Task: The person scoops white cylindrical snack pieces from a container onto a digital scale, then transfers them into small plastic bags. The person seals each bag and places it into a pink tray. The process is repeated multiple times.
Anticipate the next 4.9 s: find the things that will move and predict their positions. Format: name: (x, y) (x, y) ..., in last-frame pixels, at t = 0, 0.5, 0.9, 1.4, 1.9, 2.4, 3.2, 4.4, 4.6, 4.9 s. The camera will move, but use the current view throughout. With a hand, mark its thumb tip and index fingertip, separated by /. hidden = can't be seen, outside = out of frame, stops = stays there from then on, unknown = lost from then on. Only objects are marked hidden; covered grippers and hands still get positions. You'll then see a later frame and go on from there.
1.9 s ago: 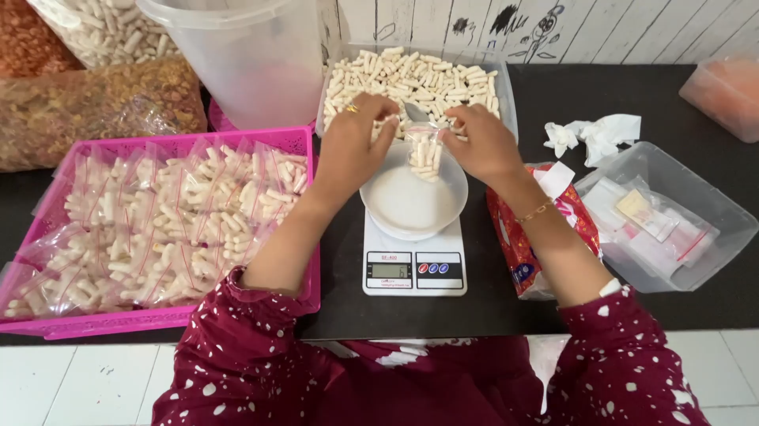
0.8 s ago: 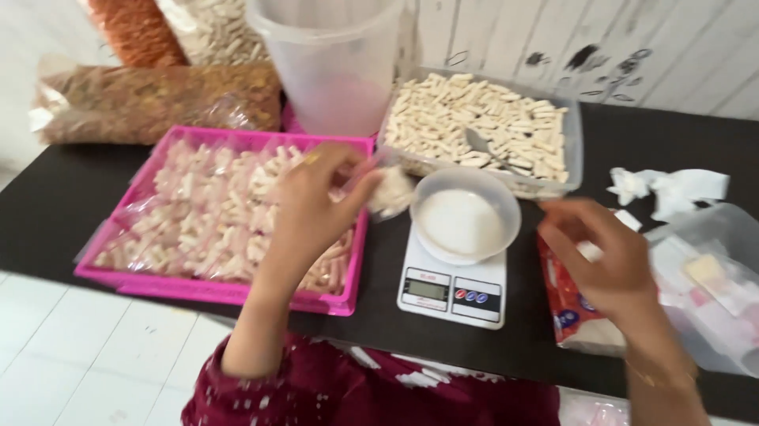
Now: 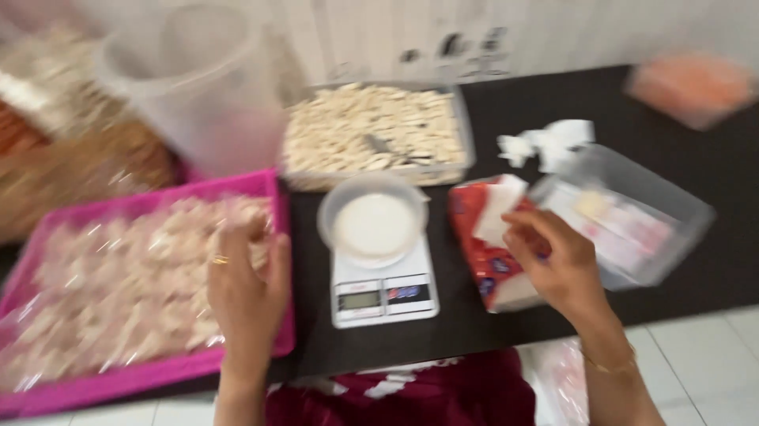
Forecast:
small clear zip bag: hidden hidden (571, 218) (546, 154) (422, 62) (383, 93) (376, 103) (380, 110) stops
left hand: (278, 238)/(265, 221) (501, 222)/(499, 224) (561, 234)/(563, 211) (548, 153)/(541, 145) (392, 54)/(387, 38) (382, 86)/(385, 77) (371, 108)/(364, 93) (378, 117)/(374, 95) (380, 116)/(374, 99) (381, 110)/(378, 89)
right hand: (508, 238)/(504, 221) (561, 214)/(554, 216) (580, 208)/(568, 210) (561, 145)/(548, 155) (442, 62)/(439, 61) (377, 95)/(380, 92) (381, 99)/(384, 98) (372, 109)/(366, 108) (378, 113)/(369, 121) (366, 110)/(359, 108)

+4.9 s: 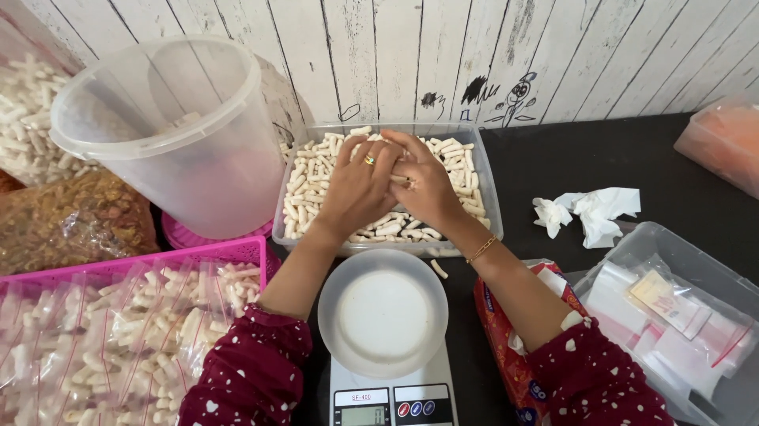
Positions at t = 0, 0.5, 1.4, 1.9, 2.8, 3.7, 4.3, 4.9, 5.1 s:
small clear zip bag: (396, 178) (392, 182) (383, 182) (364, 165) (364, 164) (352, 158) (370, 166) stops
metal spoon: hidden hidden hidden (404, 209) (408, 187) (406, 186) (415, 137) (395, 138) (393, 148)
left hand: (398, 179)/(397, 157) (401, 181)/(394, 162) (384, 172)/(381, 163) (379, 171)/(358, 158) (376, 170)/(358, 160) (371, 163)/(351, 155) (393, 179)/(366, 164) (398, 168)/(372, 157) (400, 171)/(376, 157)
right hand: (381, 177)/(372, 173) (377, 187)/(371, 170) (378, 182)/(372, 180) (426, 220)/(438, 225) (412, 192)/(410, 197) (424, 171)/(414, 176) (436, 120)/(430, 122) (425, 127)/(414, 130) (417, 132)/(404, 142)

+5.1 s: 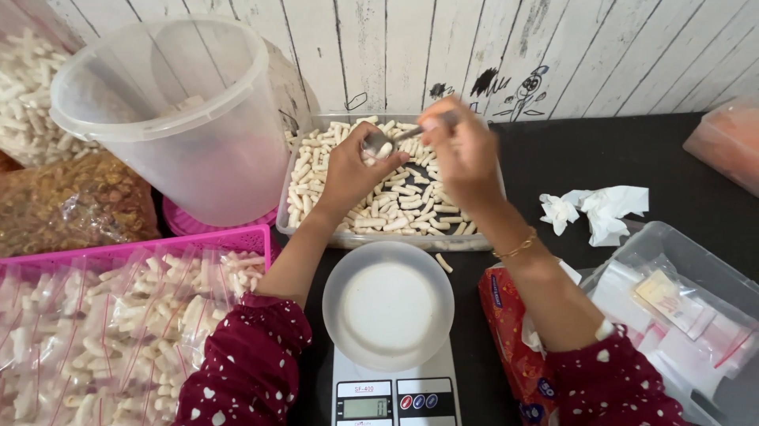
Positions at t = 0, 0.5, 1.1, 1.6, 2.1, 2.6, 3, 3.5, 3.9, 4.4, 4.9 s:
small clear zip bag: (376, 154) (376, 154) (372, 152) (362, 147) (362, 147) (355, 146) (380, 157) (371, 150) stops
metal spoon: (406, 135) (405, 136) (434, 114) (415, 169) (411, 183) (435, 148) (416, 131) (413, 121) (406, 123) (404, 134) (402, 135)
left hand: (409, 159)/(386, 144) (411, 157)/(388, 146) (404, 154)/(380, 147) (392, 147)/(367, 144) (390, 148)/(365, 144) (374, 146)/(354, 143) (408, 164)/(382, 156) (400, 151)/(378, 141) (406, 148)/(380, 136) (411, 157)/(386, 142) (409, 155)/(385, 142)
right hand: (432, 118)/(419, 128) (435, 122)/(419, 130) (480, 99)/(466, 107) (440, 145)/(434, 149) (421, 169)/(413, 174) (472, 123)/(463, 132) (438, 111)/(427, 119) (457, 109)/(440, 115) (450, 115)/(436, 121) (443, 120)/(427, 129) (437, 122)/(422, 131)

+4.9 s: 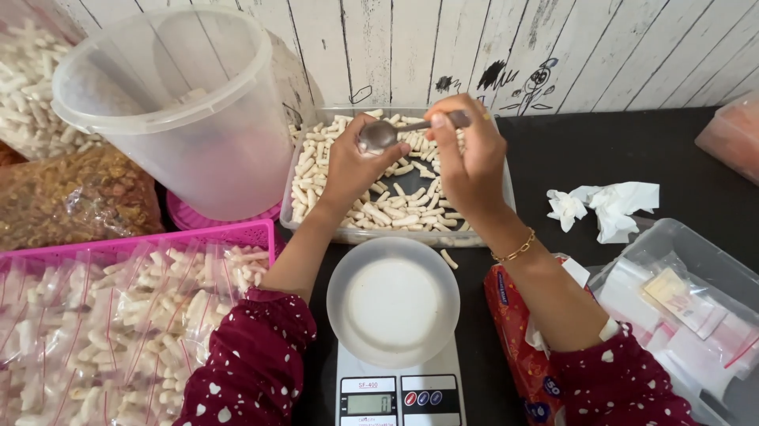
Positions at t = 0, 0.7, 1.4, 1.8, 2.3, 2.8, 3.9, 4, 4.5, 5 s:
small clear zip bag: (375, 148) (351, 137) (356, 140) (353, 140) (377, 154) (371, 147) (373, 150) stops
metal spoon: (407, 128) (427, 151) (416, 167) (443, 140) (437, 126) (459, 110) (451, 137) (453, 147) (435, 168) (434, 168)
left hand: (413, 149)/(388, 136) (379, 130)/(355, 130) (378, 138)/(360, 130) (375, 142)/(359, 133) (402, 164)/(381, 146) (398, 148)/(384, 150) (398, 143)/(393, 146) (397, 145)/(392, 149) (403, 152)/(387, 158) (394, 150)/(383, 148)
right hand: (443, 114)/(428, 123) (453, 121)/(444, 132) (445, 151)/(433, 155) (487, 115)/(474, 124) (482, 103)/(468, 111) (502, 94)/(486, 101) (482, 109)/(473, 120) (473, 118)/(467, 131) (464, 146)/(454, 148) (464, 144)/(455, 147)

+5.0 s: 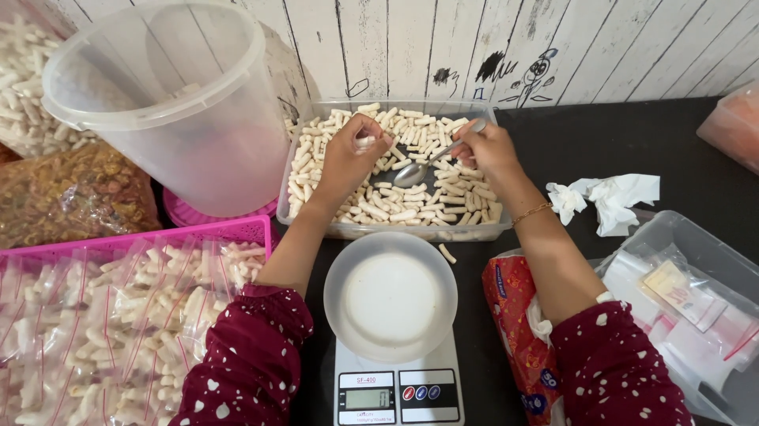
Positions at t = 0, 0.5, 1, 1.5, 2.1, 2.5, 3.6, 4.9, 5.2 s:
small clear zip bag: (366, 142) (366, 140) (375, 145) (374, 143) (359, 157) (354, 229) (393, 254) stops
metal spoon: (433, 157) (444, 143) (415, 110) (452, 101) (438, 180) (421, 186) (410, 184) stops
left hand: (392, 139)/(381, 137) (385, 138)/(380, 139) (408, 152)/(385, 134) (392, 137)/(390, 133) (347, 104)/(356, 115) (332, 171)/(370, 163) (281, 189)/(325, 183) (334, 204)/(341, 201) (368, 237)/(369, 220)
right hand: (463, 133)/(454, 136) (477, 120)/(468, 128) (450, 91)/(438, 101) (499, 70)/(485, 83) (465, 182)/(468, 188) (450, 198)/(455, 196) (385, 257)/(385, 225) (405, 241)/(381, 214) (387, 249)/(388, 238)

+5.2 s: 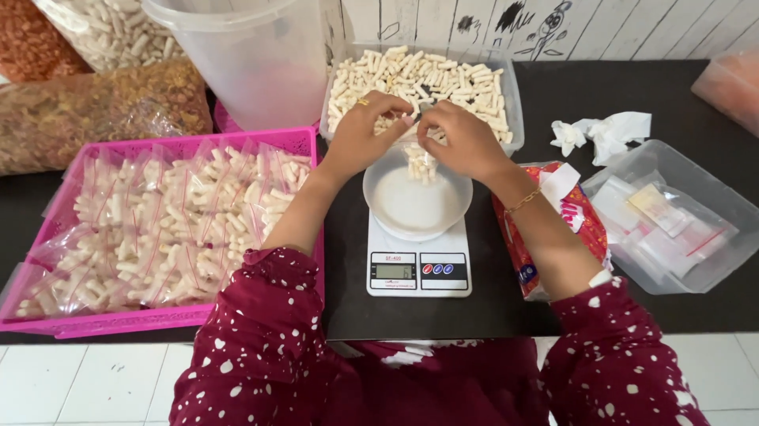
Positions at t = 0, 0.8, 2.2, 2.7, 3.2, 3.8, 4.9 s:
small clear zip bag: (421, 159) (415, 136) (256, 171) (281, 207) hidden hidden hidden
left hand: (411, 125)/(411, 112) (415, 108)/(417, 94) (228, 152)/(201, 137) (222, 249)/(195, 234) (436, 227)/(444, 215) (617, 236)/(626, 219) (616, 236)/(628, 220)
right hand: (422, 143)/(423, 134) (427, 119)/(431, 113) (430, 169)/(417, 152) (420, 254)/(405, 237) (631, 221)/(638, 216) (646, 250)/(643, 234) (645, 183)/(626, 191)

